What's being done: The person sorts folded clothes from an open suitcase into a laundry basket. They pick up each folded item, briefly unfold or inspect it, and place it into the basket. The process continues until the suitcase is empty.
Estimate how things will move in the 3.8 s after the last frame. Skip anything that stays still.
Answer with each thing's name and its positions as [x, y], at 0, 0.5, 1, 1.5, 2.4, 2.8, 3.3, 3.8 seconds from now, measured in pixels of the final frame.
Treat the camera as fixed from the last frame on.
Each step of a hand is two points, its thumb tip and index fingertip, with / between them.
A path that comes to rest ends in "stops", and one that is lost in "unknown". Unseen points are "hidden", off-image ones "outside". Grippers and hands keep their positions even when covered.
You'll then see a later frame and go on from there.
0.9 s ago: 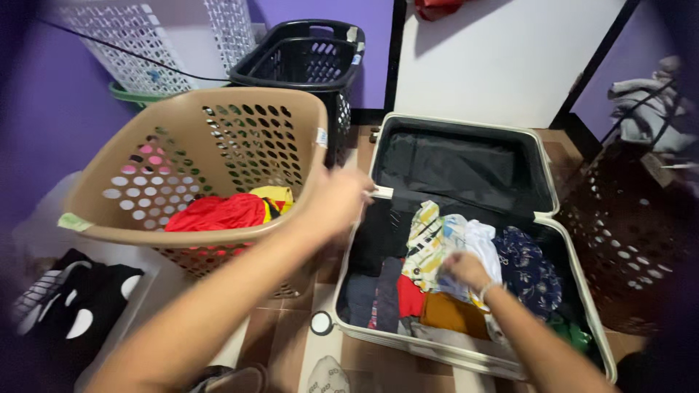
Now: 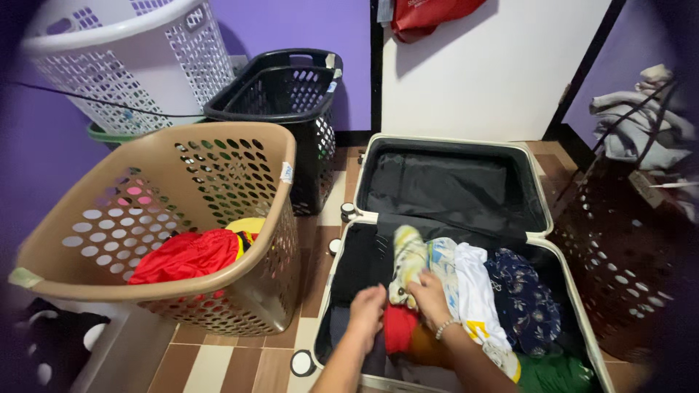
green and yellow patterned white garment: [407, 265] [399, 304] [440, 313] [498, 314] [429, 276] [367, 237] [139, 164] [121, 267]
left hand: [382, 292]/[386, 294] [382, 283]/[408, 283] [393, 295]/[404, 287] [452, 294]/[451, 264] [386, 257]/[387, 225] [290, 204]/[302, 191] [49, 172]/[51, 154] [234, 207]/[245, 196]
right hand: [410, 286]/[411, 285] [417, 297]/[409, 292] [451, 301]/[435, 270] [490, 299]/[484, 272] [502, 271]/[503, 236] [445, 227]/[447, 218] [234, 180]/[224, 166] [399, 233]/[398, 236]

